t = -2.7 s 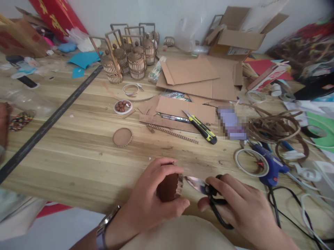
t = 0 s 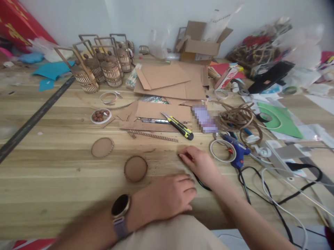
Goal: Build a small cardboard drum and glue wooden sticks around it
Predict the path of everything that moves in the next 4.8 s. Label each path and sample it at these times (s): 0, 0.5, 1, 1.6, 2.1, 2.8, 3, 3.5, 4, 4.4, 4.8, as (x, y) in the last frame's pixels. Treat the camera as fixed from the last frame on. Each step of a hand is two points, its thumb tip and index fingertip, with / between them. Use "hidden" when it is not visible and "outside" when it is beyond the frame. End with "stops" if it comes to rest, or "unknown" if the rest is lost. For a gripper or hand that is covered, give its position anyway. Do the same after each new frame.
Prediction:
round cardboard drum base with corrugated rim: (136, 169) (136, 169) (136, 169) (136, 169) (136, 169) (149, 169) (146, 165) (110, 147) (105, 150) stops
long thin corrugated strip: (153, 135) (153, 135) (153, 135) (153, 135) (153, 135) (153, 135) (153, 135) (153, 135) (153, 135) (153, 135) (160, 140)
left hand: (194, 206)/(195, 194) (196, 201)/(201, 179) (197, 198)/(200, 182) (197, 197)/(198, 182) (194, 190)/(197, 182) (147, 178)/(145, 151) (140, 172)/(140, 148) (120, 143)/(117, 130) (133, 126)/(135, 121) (147, 112)/(149, 109) (143, 144)/(146, 146)
right hand: (182, 154)/(182, 158) (197, 140)/(196, 144) (205, 156)/(202, 157) (204, 151)/(204, 154) (201, 144)/(200, 145) (164, 161)/(160, 156) (158, 160)/(151, 156) (162, 157)/(159, 160) (169, 150)/(165, 149) (175, 141)/(172, 143) (178, 137)/(176, 142)

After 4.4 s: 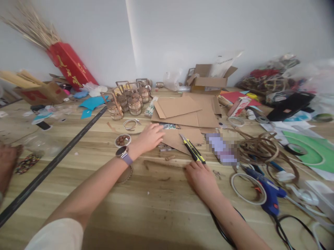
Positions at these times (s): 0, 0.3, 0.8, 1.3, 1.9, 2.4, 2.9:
yellow and black utility knife: (193, 150) (192, 149) (192, 149) (189, 148) (175, 133) (176, 129) (181, 104)
medium cardboard sheet: (176, 140) (175, 139) (175, 139) (174, 139) (166, 133) (171, 127) (174, 110)
long thin corrugated strip: (167, 165) (175, 168) (163, 173) (118, 156) (109, 164) stops
small cardboard rectangle: (145, 140) (145, 140) (145, 140) (145, 140) (145, 140) (148, 139) (150, 135)
left hand: (162, 140)/(164, 137) (159, 171)/(161, 173) (134, 179)/(133, 181) (90, 167)/(89, 167) (137, 162)/(139, 161) (148, 147)/(146, 142) (149, 142)/(149, 144)
right hand: (189, 170)/(187, 172) (193, 167)/(191, 171) (194, 164)/(189, 163) (195, 154)/(192, 146) (180, 141)/(180, 135) (181, 135)/(181, 131) (185, 109)/(185, 106)

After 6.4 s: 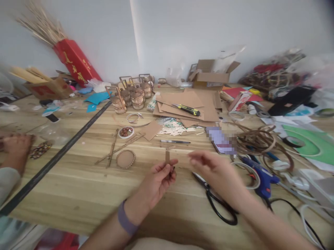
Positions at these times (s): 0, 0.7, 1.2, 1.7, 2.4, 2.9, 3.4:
short cardboard scraps: (169, 160) (171, 171) (180, 178) (187, 180) (308, 181) (299, 169) (271, 163)
left hand: (174, 166)/(176, 163) (179, 176)/(176, 173) (188, 184)/(185, 179) (194, 189)/(193, 182) (196, 205)/(195, 199) (194, 208)/(196, 211) (195, 209)/(197, 211)
right hand: (183, 164)/(181, 159) (254, 185)/(253, 181) (262, 189)/(264, 188) (185, 189)/(183, 191) (299, 183)/(300, 188) (295, 173)/(295, 165) (283, 170)/(271, 159)

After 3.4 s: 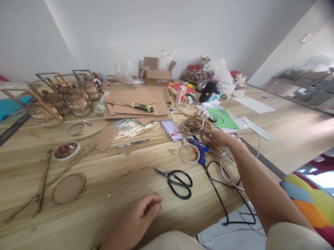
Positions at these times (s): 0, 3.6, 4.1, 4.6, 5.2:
small cardboard rectangle: (105, 138) (91, 128) (87, 128) stops
pile of small wooden sticks: (130, 131) (130, 131) (131, 134) (130, 136) (136, 136)
left hand: (158, 205)/(162, 204) (102, 127)/(101, 122) (129, 143)/(129, 136) (124, 144)/(126, 140) (135, 142)/(139, 135)
right hand: (211, 140)/(205, 135) (146, 145)/(144, 146) (141, 133)/(141, 129) (143, 135)/(142, 130) (146, 142)/(147, 139)

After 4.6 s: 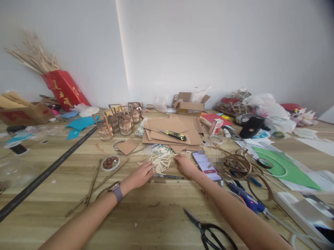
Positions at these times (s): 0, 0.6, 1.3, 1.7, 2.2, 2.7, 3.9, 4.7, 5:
pile of small wooden sticks: (160, 162) (165, 164) (153, 166) stops
short cardboard scraps: hidden hidden hidden hidden (198, 185) (197, 189) (188, 182) (179, 191) (184, 191)
left hand: (154, 169)/(155, 165) (164, 169)/(168, 163) (150, 184)/(150, 187) (148, 190)/(148, 195) (165, 201)/(168, 205) (179, 184)/(182, 190) (174, 204)/(173, 207) (174, 199)/(177, 204) (176, 204)/(180, 214)
right hand: (172, 163)/(171, 158) (175, 172)/(176, 169) (166, 190)/(167, 191) (185, 174)/(184, 169) (206, 198)/(202, 191) (200, 196)/(203, 194) (195, 187)/(192, 187) (181, 200)/(176, 196) (185, 200)/(181, 195)

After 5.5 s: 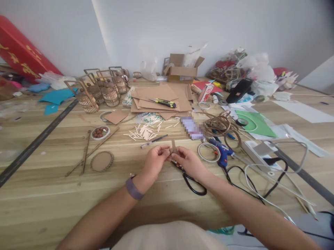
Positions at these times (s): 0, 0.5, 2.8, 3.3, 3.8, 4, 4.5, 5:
black and clear pen: (154, 141) (154, 141) (154, 141) (154, 141) (153, 139) (157, 145) (162, 159) (167, 135)
pile of small wooden sticks: (145, 132) (145, 132) (145, 132) (145, 131) (144, 134) (142, 138) (139, 150) (144, 149)
short cardboard scraps: (173, 147) (188, 151) hidden hidden hidden hidden hidden hidden
left hand: (170, 151)/(172, 148) (165, 158)/(164, 162) (156, 189)/(155, 190) (155, 141)/(155, 131) (152, 153)/(153, 139) (152, 167)/(154, 148) (143, 145)/(139, 133) (155, 149)/(151, 135)
right hand: (170, 155)/(169, 155) (185, 158)/(184, 159) unknown

